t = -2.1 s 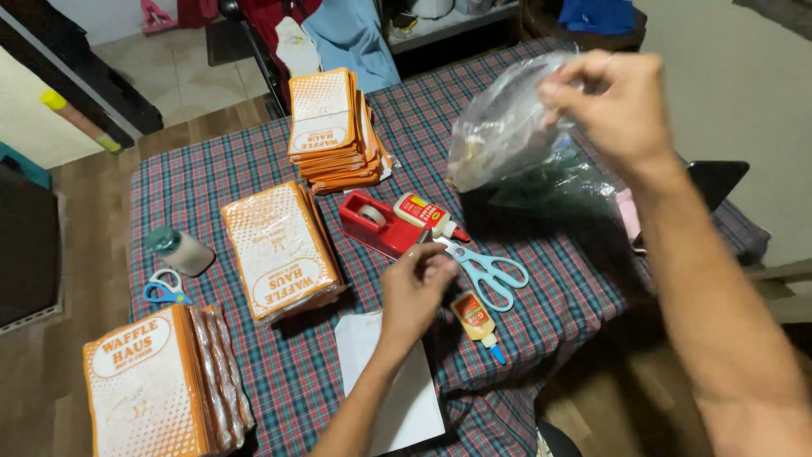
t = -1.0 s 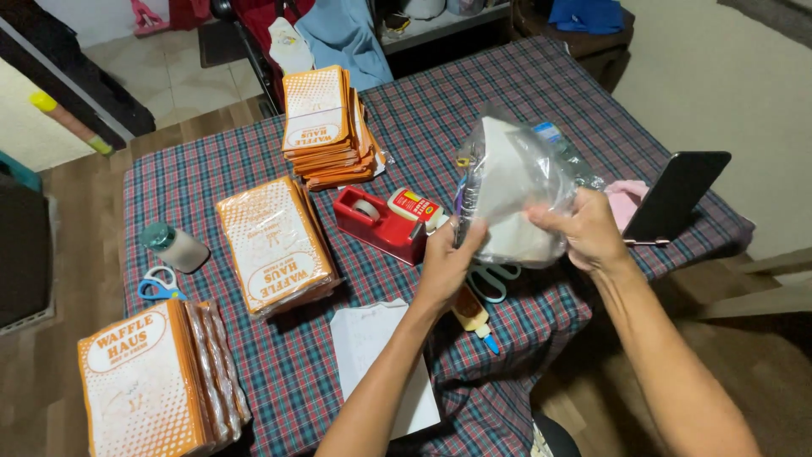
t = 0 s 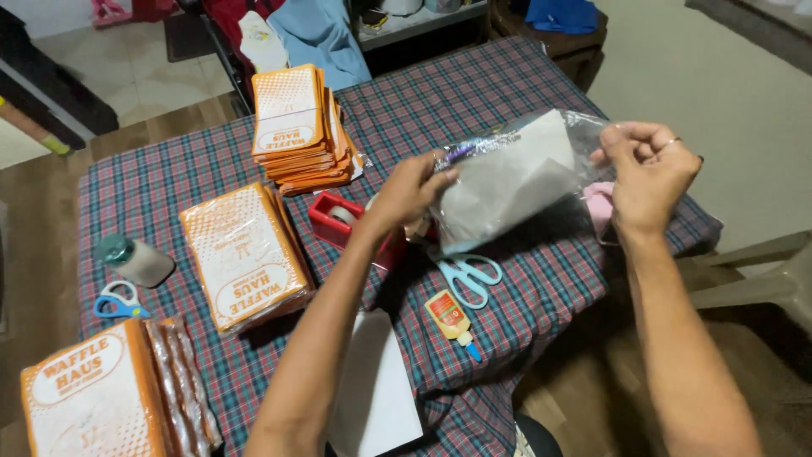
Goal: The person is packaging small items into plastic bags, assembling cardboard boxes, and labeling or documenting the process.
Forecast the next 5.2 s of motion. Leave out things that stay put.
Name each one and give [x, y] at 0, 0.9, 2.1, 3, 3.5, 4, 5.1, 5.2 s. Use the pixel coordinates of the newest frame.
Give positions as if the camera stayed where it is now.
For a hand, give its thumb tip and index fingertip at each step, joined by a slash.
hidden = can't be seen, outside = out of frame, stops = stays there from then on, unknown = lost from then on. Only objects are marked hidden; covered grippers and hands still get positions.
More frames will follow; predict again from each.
clear plastic bag with papers inside: [510, 180] [486, 186] [457, 188] stops
black pen: [467, 150] [485, 138] [404, 367] [407, 351] [410, 332] [423, 333] [363, 415] [390, 385]
folded white paper with handwriting: [377, 387] [377, 387] [377, 387] [375, 377] [368, 381] [355, 389] [367, 454] [382, 427]
left hand: [454, 175]/[450, 187] [476, 145]/[473, 134] [395, 351]/[398, 346] [349, 423]/[334, 419] [308, 441]/[306, 426] [278, 439]/[283, 425] [306, 436]/[291, 399] outside/[305, 406]
right hand: [606, 126]/[614, 130] [513, 163]/[521, 151] [422, 395]/[416, 381] [411, 342]/[404, 329] [438, 291]/[411, 334] [451, 289]/[440, 330] [334, 421]/[332, 403] [356, 386]/[361, 380]

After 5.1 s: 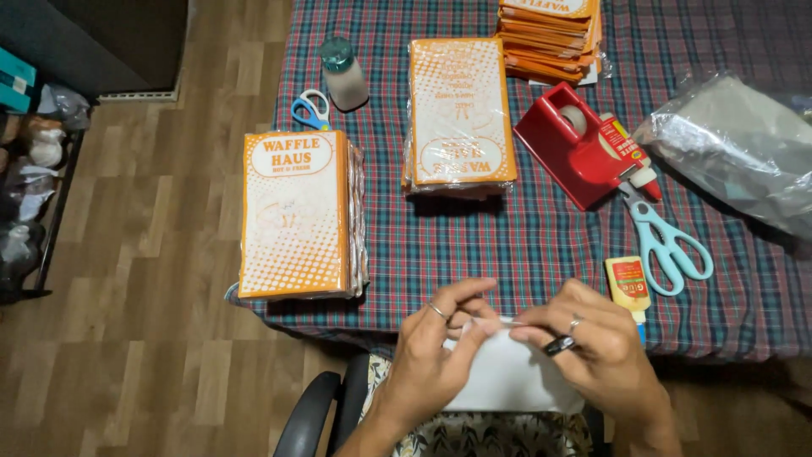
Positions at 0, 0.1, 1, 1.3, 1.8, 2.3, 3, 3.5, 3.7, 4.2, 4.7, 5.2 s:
black pen: [560, 344] [594, 330] [677, 311] [693, 323] [681, 324] [690, 341] [693, 344] [764, 374] [691, 371] [530, 366] [613, 361] [700, 356]
folded white paper with handwriting: [507, 371] [522, 354] [542, 293] [551, 271] [522, 268] [557, 256] [592, 266] [637, 269] [692, 265] [502, 264] [500, 266] [531, 265]
left hand: [495, 331]/[491, 290] [498, 366]/[481, 300] [479, 336]/[478, 327] [431, 306]/[431, 301] [486, 325]/[484, 321] [492, 330]/[473, 343] [455, 303]/[450, 320] [465, 299]/[452, 320] [438, 293]/[435, 312] [467, 295]/[432, 255] [458, 295]/[434, 251] [450, 303]/[420, 254]
right hand: [523, 332]/[523, 314] [552, 311]/[554, 307] [653, 265]/[659, 271] [674, 274]/[681, 281] [616, 289]/[636, 286] [641, 300]/[661, 294] [632, 306]/[654, 293] [695, 307]/[716, 320] [775, 330]/[791, 338] [547, 355]/[509, 322] [580, 308]/[597, 280] [652, 322]/[652, 322]

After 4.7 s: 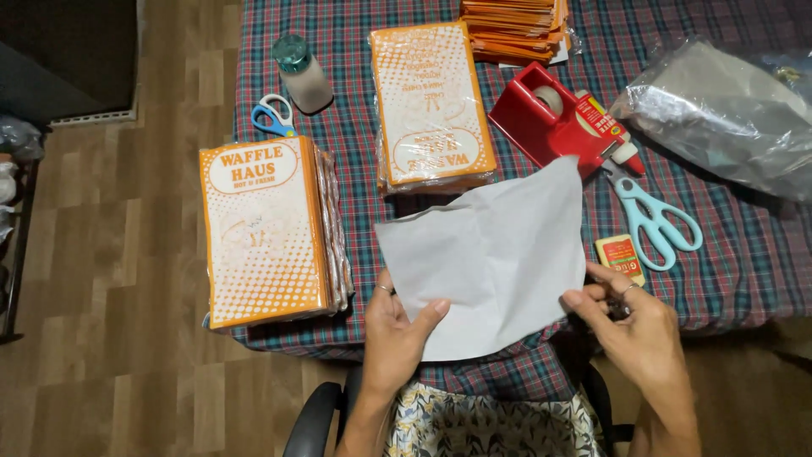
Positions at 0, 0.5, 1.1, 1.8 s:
black pen: [612, 353] [699, 337] [708, 343] [657, 341]
folded white paper with handwriting: [486, 264] [518, 260] [538, 294] [562, 281]
left hand: [445, 301]/[416, 256] [437, 311]/[401, 261] [500, 260]/[474, 207] [469, 251]/[459, 272]
right hand: [573, 298]/[587, 266] [647, 306]/[648, 306] [650, 325]/[649, 324] [598, 317]/[640, 289]

